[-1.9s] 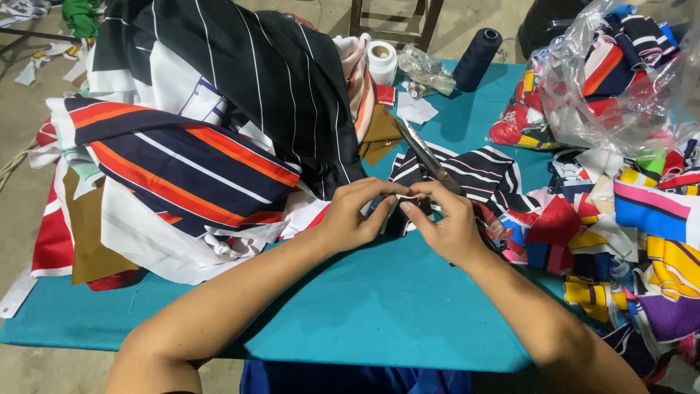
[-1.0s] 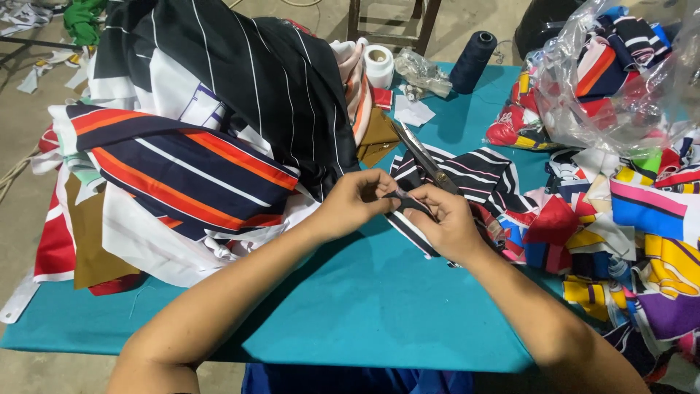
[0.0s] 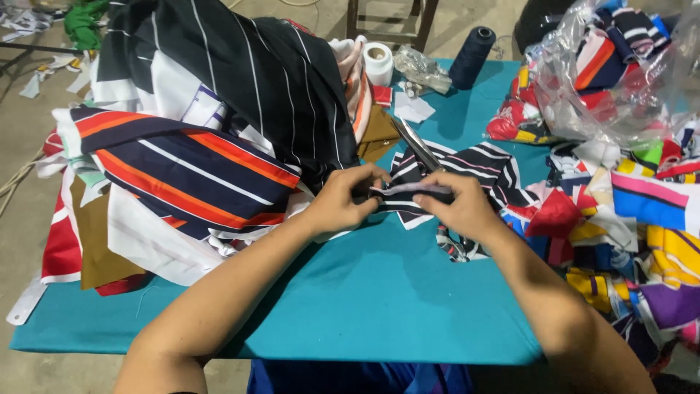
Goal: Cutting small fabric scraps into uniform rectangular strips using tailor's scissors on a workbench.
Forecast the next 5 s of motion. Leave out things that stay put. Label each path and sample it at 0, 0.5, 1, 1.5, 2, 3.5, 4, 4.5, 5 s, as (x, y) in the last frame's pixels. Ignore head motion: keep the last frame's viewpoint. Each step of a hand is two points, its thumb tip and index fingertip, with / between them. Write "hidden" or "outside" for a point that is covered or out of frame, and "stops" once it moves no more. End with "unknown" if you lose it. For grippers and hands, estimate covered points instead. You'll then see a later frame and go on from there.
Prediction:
left hand: (378, 198)/(383, 189) (383, 203)/(389, 203) (377, 195)/(384, 192) (392, 217)/(399, 220) (391, 213)/(398, 206) (408, 226)/(410, 226) (401, 210)/(401, 206) (398, 207)/(401, 199) (396, 205)/(397, 198)
right hand: (419, 200)/(420, 190) (427, 188)/(426, 176) (430, 182)/(427, 172) (429, 184)/(425, 178) (431, 187)/(430, 174) (416, 204)/(409, 193) (411, 207)/(402, 201) (406, 206)/(394, 204) (410, 207)/(400, 199)

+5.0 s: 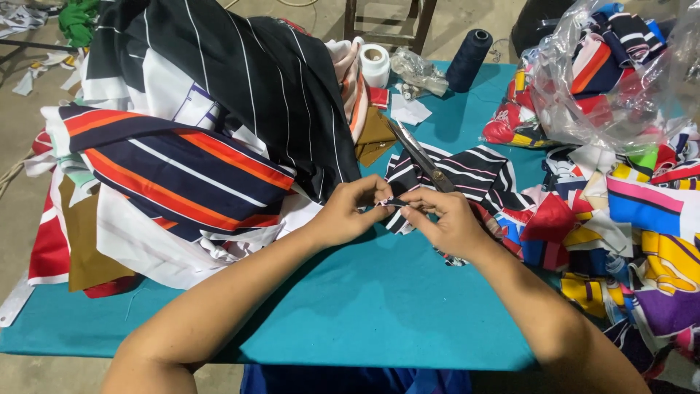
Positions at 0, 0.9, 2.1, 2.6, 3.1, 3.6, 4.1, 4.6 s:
left hand: (392, 208)/(393, 201) (384, 200)/(388, 199) (388, 205)/(391, 200) (390, 213)/(395, 201) (387, 204)/(399, 198) (389, 208)/(390, 192) (390, 192)/(382, 185) (392, 201)/(393, 195)
right hand: (406, 210)/(396, 202) (406, 203)/(399, 198) (404, 207)/(392, 203) (410, 209)/(399, 199) (414, 202)/(401, 195) (404, 212)/(397, 187) (408, 199)/(405, 193) (398, 207)/(394, 201)

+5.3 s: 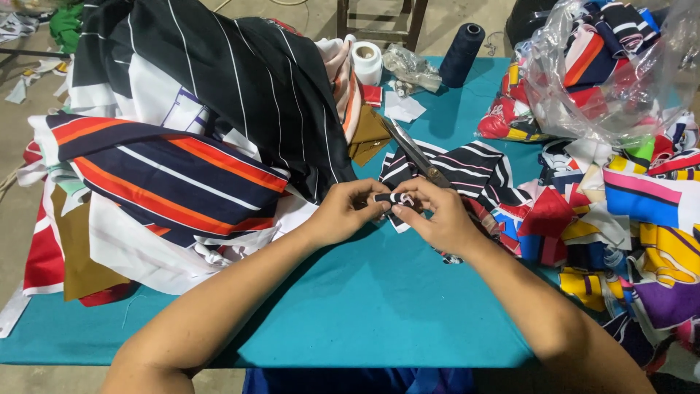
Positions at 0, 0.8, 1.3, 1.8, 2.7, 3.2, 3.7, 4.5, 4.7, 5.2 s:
small black-and-white striped fabric strip: (394, 199) (392, 198) (426, 194) (493, 224) hidden hidden hidden hidden hidden hidden
large black tailor's scissors: (431, 174) (431, 174) (431, 174) (431, 174) (439, 179) (438, 179) (450, 163) (460, 149) (453, 149) (465, 151)
larger black fabric piece with white and pink stripes: (459, 171) (459, 171) (459, 171) (459, 171) (457, 166) (430, 186) (421, 194) (436, 200) (427, 198) (437, 184)
left hand: (385, 206)/(393, 199) (391, 213)/(400, 182) (390, 211)/(395, 205) (401, 234)/(412, 214) (393, 224)/(398, 217) (392, 220)/(396, 215) (396, 222)/(389, 221) (394, 229)/(379, 230) stops
right hand: (394, 208)/(393, 194) (400, 203)/(396, 195) (412, 190)/(412, 178) (478, 223)/(488, 229) (456, 214)/(450, 181) (443, 197)/(455, 184) (446, 178)/(458, 160) (465, 160)/(467, 140) (447, 164)/(446, 146) (403, 219)/(409, 209)

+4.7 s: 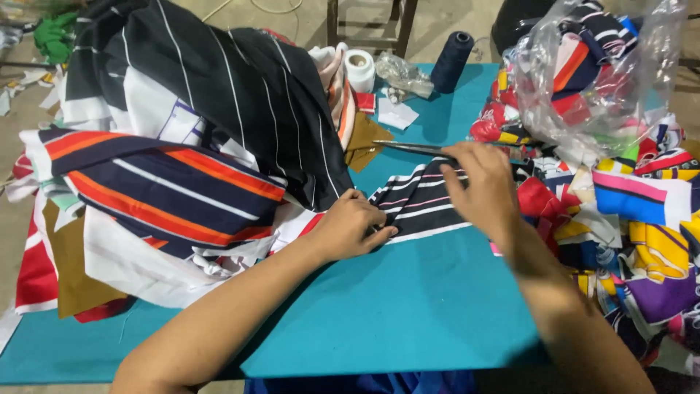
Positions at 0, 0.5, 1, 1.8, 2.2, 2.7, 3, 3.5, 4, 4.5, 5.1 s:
large black tailor's scissors: (448, 152) (462, 158) stops
larger black fabric piece with white and pink stripes: (424, 201) (434, 187) (440, 181) (435, 197) (444, 196) (431, 193) (438, 209) stops
left hand: (393, 231)/(378, 234) (394, 234)/(379, 234) (398, 240)/(387, 237) (391, 248)/(384, 246) (382, 243)/(370, 251) (396, 269)/(384, 272) (414, 304)/(397, 307) (471, 330)/(546, 317) (497, 320)/(526, 318) (493, 322)/(518, 317) (482, 338)/(510, 319)
right hand: (443, 167)/(442, 150) (404, 223)/(410, 213) (412, 203)/(410, 197) (416, 225)/(414, 219) (386, 226)/(394, 236) (394, 226)/(398, 221) (396, 189)/(397, 192) (344, 146)/(340, 143) (333, 141)/(327, 139) (336, 150)/(334, 151) (322, 189)/(317, 185)

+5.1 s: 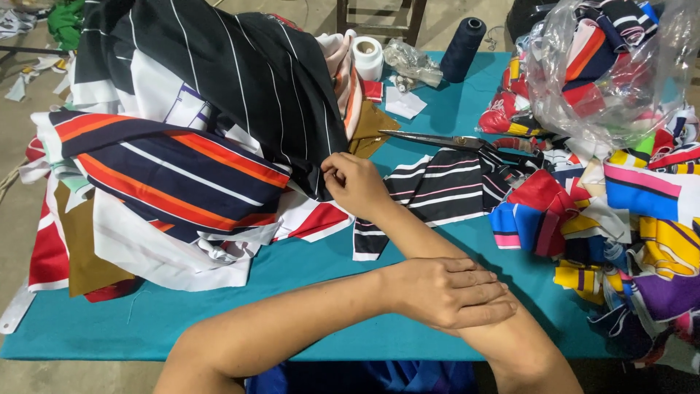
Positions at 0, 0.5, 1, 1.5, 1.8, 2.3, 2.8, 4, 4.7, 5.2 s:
large black tailor's scissors: (466, 142) (466, 142) (466, 142) (466, 142) (466, 142) (475, 140) (477, 137) (505, 157) (518, 109) (489, 118)
larger black fabric piece with white and pink stripes: (434, 192) (434, 192) (434, 192) (434, 192) (434, 192) (445, 183) (438, 184) (431, 169) (434, 188) (430, 192)
left hand: (484, 325)/(513, 307) (478, 319)/(519, 305) (486, 270)/(517, 242) (476, 281)/(496, 217) (496, 338)/(527, 262) (389, 221)/(399, 222) (409, 213)/(415, 172) (370, 155)/(388, 128) (400, 200)/(378, 176) (384, 194)/(380, 189)
right hand: (328, 176)/(323, 172) (343, 155)/(337, 144) (495, 97)/(488, 96) (520, 101)/(497, 89) (478, 90)/(466, 88) (485, 158)/(477, 136) (511, 172)/(484, 139) (521, 200)/(502, 164) (484, 158)/(521, 131) (499, 153)/(510, 114)

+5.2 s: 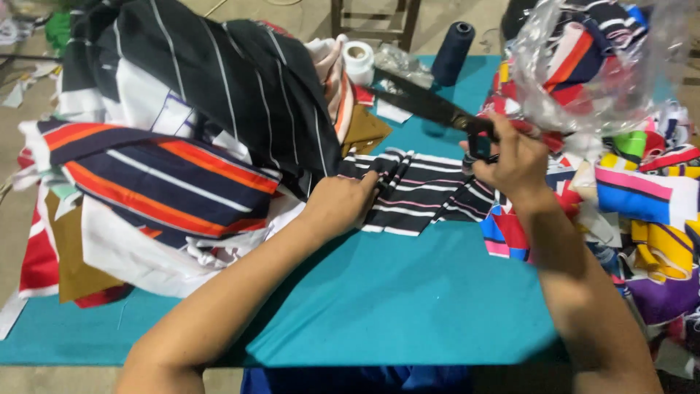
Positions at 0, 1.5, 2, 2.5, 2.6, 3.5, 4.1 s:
large black tailor's scissors: (460, 119) (490, 104) (493, 101) (480, 104) (469, 110) (480, 102) (464, 106)
larger black fabric piece with white and pink stripes: (413, 193) (409, 198) (396, 217) (409, 198) (411, 188) (422, 203) (406, 156)
left hand: (370, 195)/(366, 190) (401, 252)/(402, 255) (424, 146)/(421, 118) (412, 176)/(416, 166) (417, 232)/(438, 193) (420, 138)/(417, 124) (414, 232)/(417, 193)
right hand: (484, 151)/(492, 112) (476, 131)/(507, 112) (498, 139)/(509, 109) (482, 136)/(498, 112) (474, 137)/(494, 114) (497, 148)/(500, 106) (484, 151)/(486, 115)

